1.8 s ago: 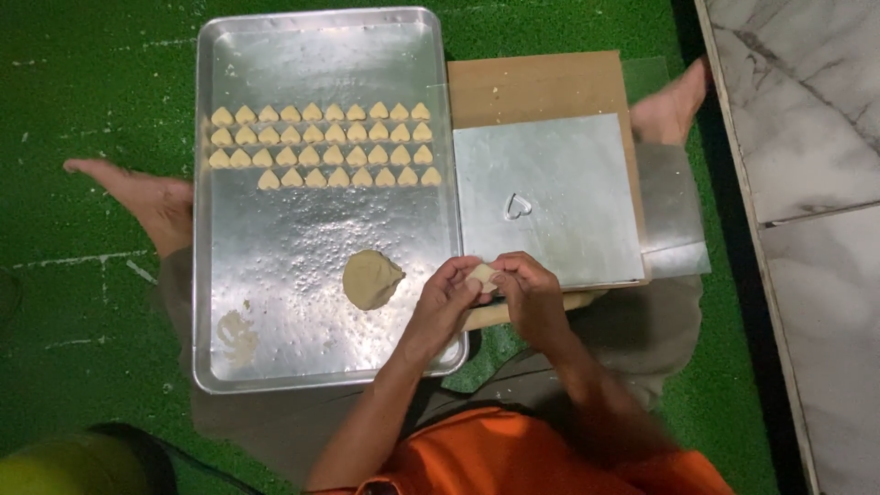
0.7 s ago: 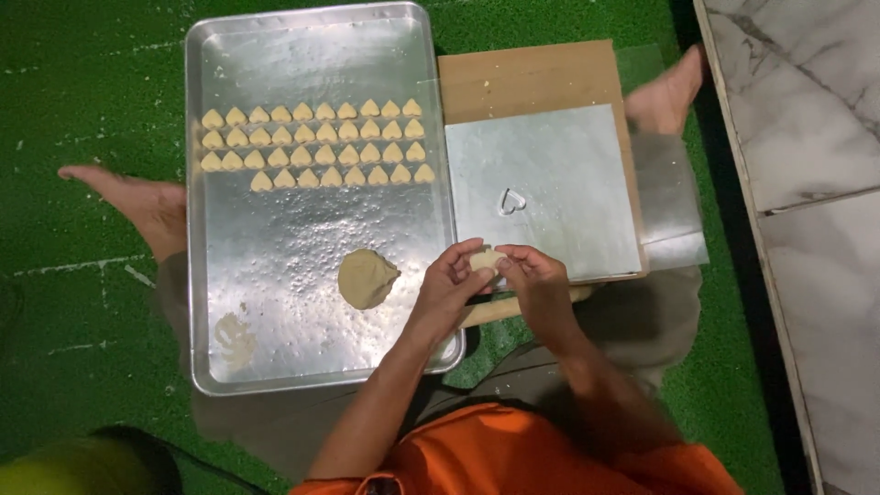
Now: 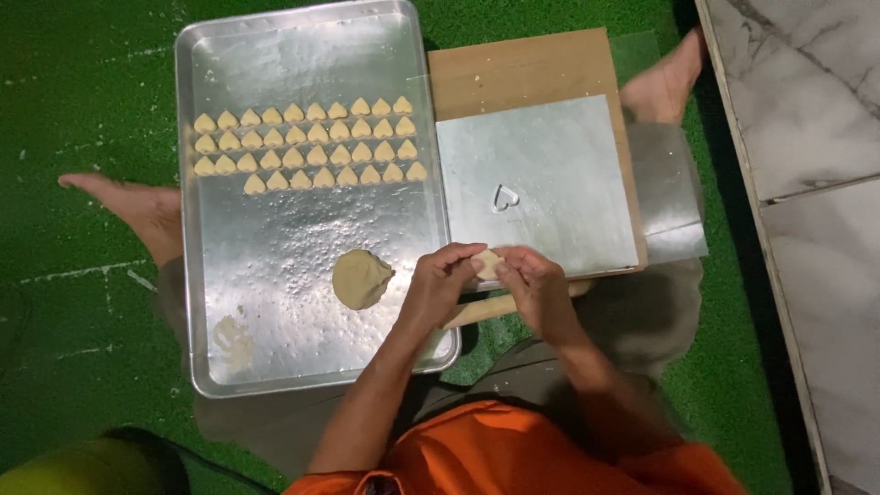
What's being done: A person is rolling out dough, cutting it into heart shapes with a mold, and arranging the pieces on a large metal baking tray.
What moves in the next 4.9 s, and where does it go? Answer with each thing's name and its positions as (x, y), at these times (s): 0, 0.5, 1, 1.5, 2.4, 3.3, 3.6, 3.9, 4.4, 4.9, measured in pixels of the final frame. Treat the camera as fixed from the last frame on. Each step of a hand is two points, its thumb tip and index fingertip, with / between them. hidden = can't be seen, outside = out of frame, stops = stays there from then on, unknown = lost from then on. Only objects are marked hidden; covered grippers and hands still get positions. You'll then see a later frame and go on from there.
wooden rolling pin: (498, 305) (498, 305) (499, 309) (483, 322) (508, 244) (506, 265) (507, 252) (506, 244) (506, 238) (507, 234)
small flattened dough piece: (487, 264) (481, 265) (474, 242) stops
left hand: (480, 266)/(483, 251) (479, 273)/(479, 230) (469, 306)/(465, 287) (401, 336)/(407, 330) (423, 219)/(419, 198) (430, 259)/(425, 232) (470, 250)/(472, 225) (488, 267)/(481, 228) (487, 271)/(472, 217) (472, 240)/(457, 200)
right hand: (498, 266)/(496, 252) (494, 264)/(491, 248) (531, 282)/(533, 280) (513, 341)/(513, 304) (541, 205)/(542, 170) (540, 248)/(546, 213) (542, 220)/(543, 187) (541, 209)/(544, 172) (531, 210)/(547, 169) (535, 200)/(546, 162)

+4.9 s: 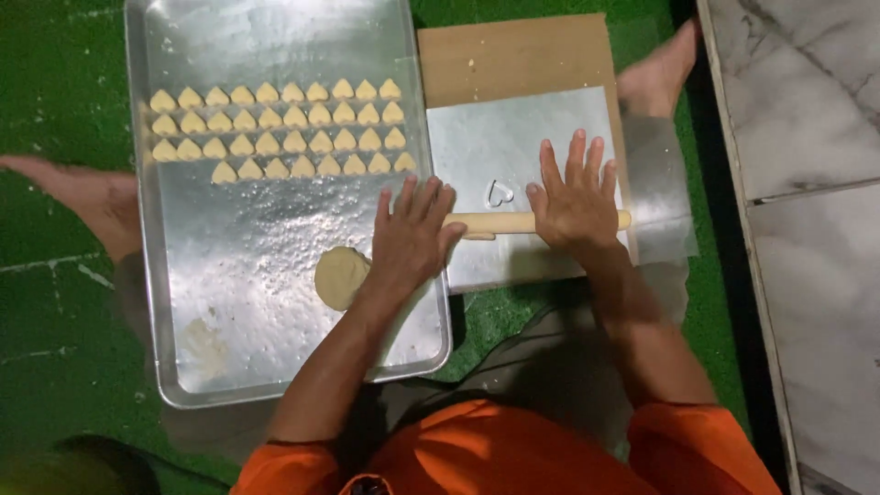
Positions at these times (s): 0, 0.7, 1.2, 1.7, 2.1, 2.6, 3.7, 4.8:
wooden rolling pin: (503, 223) (500, 222) (503, 224) (497, 247) (495, 213) (496, 217) (500, 239) (493, 232)
left hand: (467, 231)/(451, 187) (493, 303)/(481, 247) (447, 224)/(430, 188) (440, 279)/(426, 235) (441, 207)/(425, 175) (447, 229)/(425, 188) (463, 313)/(456, 259) (429, 234)/(409, 196)
right hand: (533, 188)/(545, 147) (526, 191)/(543, 148) (537, 195)/(543, 156) (524, 251)/(544, 206) (523, 178)/(537, 138) (525, 188)/(539, 146) (522, 213)/(540, 173) (516, 197)/(529, 156)

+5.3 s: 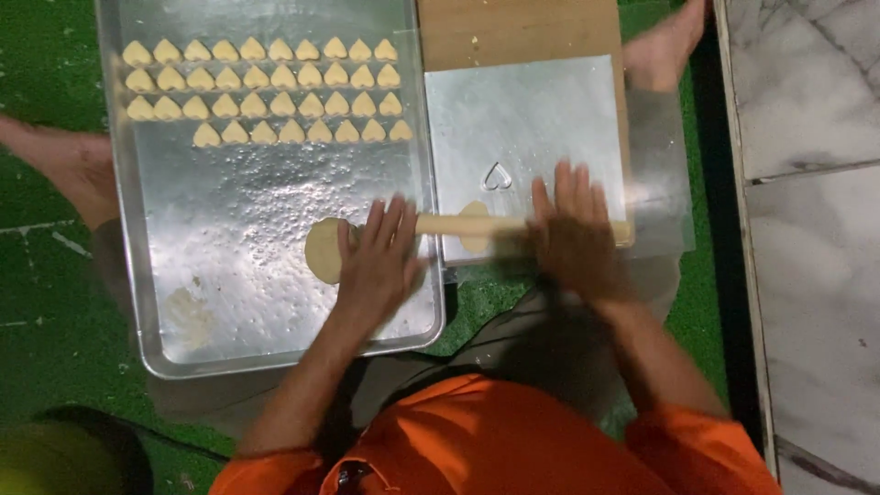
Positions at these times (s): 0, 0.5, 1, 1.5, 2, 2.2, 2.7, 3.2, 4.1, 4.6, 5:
wooden rolling pin: (498, 227) (495, 257) (496, 212) (503, 223) (495, 221) (494, 252) (485, 309) (481, 304) (506, 290) stops
small flattened dough piece: (474, 227) (474, 227) (474, 227) (474, 227) (474, 227) (474, 227) (474, 227) (467, 233) (481, 243) (478, 208) (475, 215)
left hand: (425, 257)/(412, 209) (425, 308)/(405, 256) (418, 199)/(397, 164) (424, 240)/(406, 193) (423, 232)/(401, 186) (409, 271)/(408, 238) (383, 319)/(398, 293) (425, 334)/(430, 305) (468, 255)/(476, 243) (467, 209)/(463, 195) (465, 222)/(458, 195)
right hand: (529, 217)/(536, 176) (517, 288)/(533, 234) (514, 187)/(529, 140) (529, 207)/(536, 165) (514, 218)/(530, 167) (512, 280)/(530, 229) (499, 230)/(498, 208) (479, 206)/(478, 203) (499, 216)/(491, 220) (510, 183)/(503, 175) (497, 179)/(496, 178)

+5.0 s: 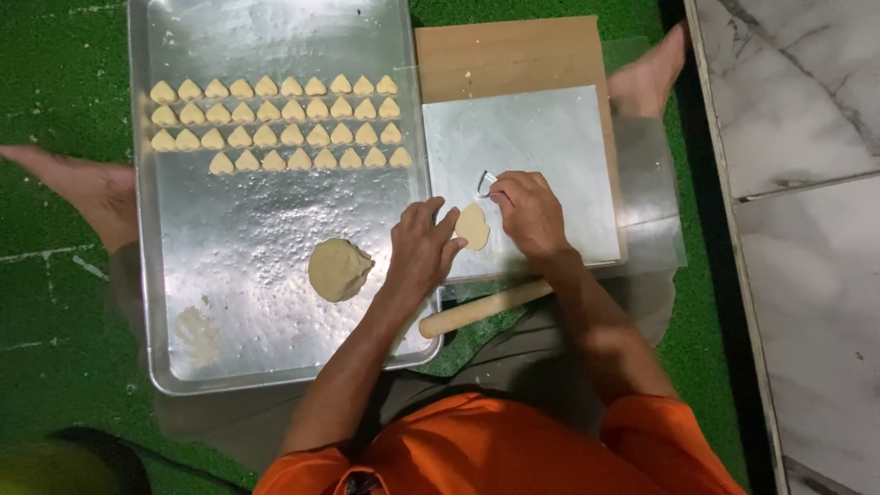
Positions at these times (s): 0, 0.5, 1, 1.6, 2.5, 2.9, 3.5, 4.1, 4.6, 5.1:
metal heart-shaped cutter: (490, 186) (473, 225) (473, 227) (472, 228) (477, 230) (476, 228) (483, 231) (483, 234) (480, 239) (481, 262)
small flattened dough piece: (472, 227) (472, 227) (472, 227) (472, 227) (472, 227) (472, 227) (480, 229) (483, 236) (478, 236) (481, 262)
left hand: (465, 235)/(458, 211) (467, 240)/(461, 222) (466, 238)/(463, 223) (470, 240)/(464, 223) (473, 244)/(478, 223) (476, 241)/(479, 223) (471, 210)/(476, 213) (482, 225)/(476, 243) (474, 249)/(476, 227) (469, 276)/(475, 271)
right hand: (494, 195)/(494, 193) (477, 232)/(481, 235) (479, 237)/(482, 219) (486, 233)/(483, 225) (488, 239)/(483, 228) (487, 241)/(477, 236) (481, 235)/(489, 221) (494, 246)/(490, 210) (484, 246)/(485, 231) (505, 265)/(497, 264)

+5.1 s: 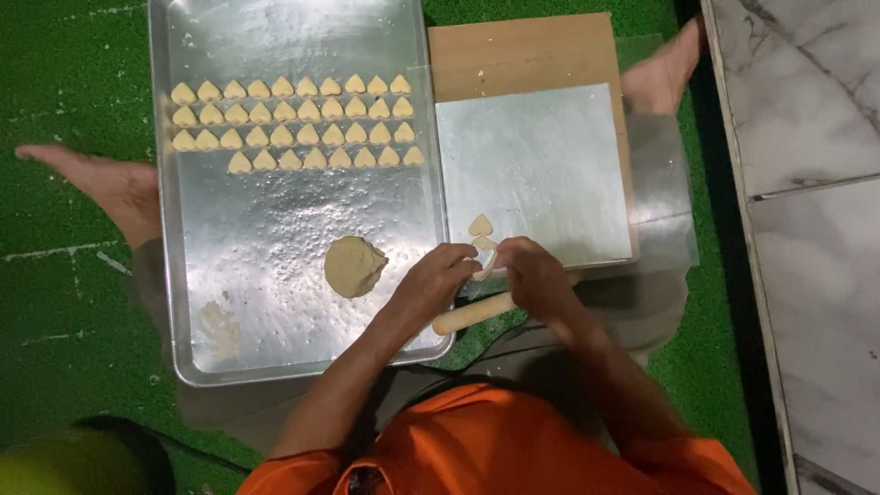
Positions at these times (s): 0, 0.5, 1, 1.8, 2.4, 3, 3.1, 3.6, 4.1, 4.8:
heart-shaped dough cutout: (480, 227) (480, 227) (476, 228) (477, 228) (452, 216) (244, 189) (240, 185) (243, 188) (210, 154) (217, 153)
left hand: (471, 271)/(477, 266) (453, 247)/(461, 234) (467, 236)/(470, 222) (474, 235)/(475, 224) (449, 229)/(448, 207) (247, 204)/(240, 183) (244, 205)/(232, 182) (233, 198)/(228, 187) (199, 162)/(196, 154) (206, 162)/(196, 152)
right hand: (508, 262)/(500, 261) (488, 236)/(489, 219) (483, 232)/(486, 219) (489, 236)/(487, 202) (494, 224)/(501, 189) (506, 219)/(506, 208) stops

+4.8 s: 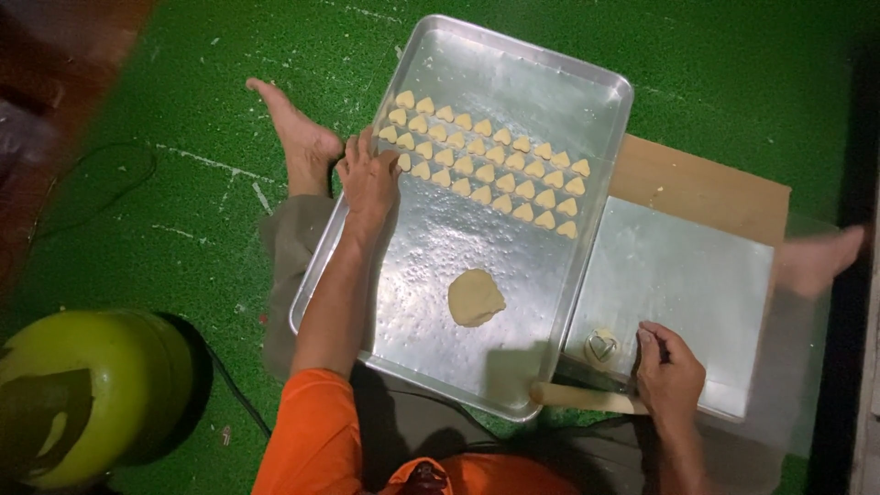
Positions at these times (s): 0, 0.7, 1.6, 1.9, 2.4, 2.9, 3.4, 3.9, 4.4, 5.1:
metal heart-shaped cutter: (601, 346) (601, 346) (613, 357) (619, 357) (705, 379) (693, 365) stops
small dough lump: hidden hidden hidden hidden hidden hidden hidden hidden (527, 342) (546, 325)
left hand: (398, 167)/(395, 156) (434, 243)/(435, 230) (605, 367)/(607, 338) (605, 361)/(614, 356) (612, 358)/(624, 348) (497, 289)/(509, 285) (496, 281)/(506, 281) (499, 278)/(509, 274) (510, 274)/(517, 274) (554, 335)/(567, 314)
right hand: (644, 338)/(648, 326) (647, 335)/(644, 328) (601, 370)/(625, 351) (614, 370)/(634, 344) (698, 376)/(721, 361) (516, 318)/(517, 306) (503, 316)/(503, 307) (497, 323)/(508, 322) (518, 348)/(523, 340) (549, 336)/(559, 307)

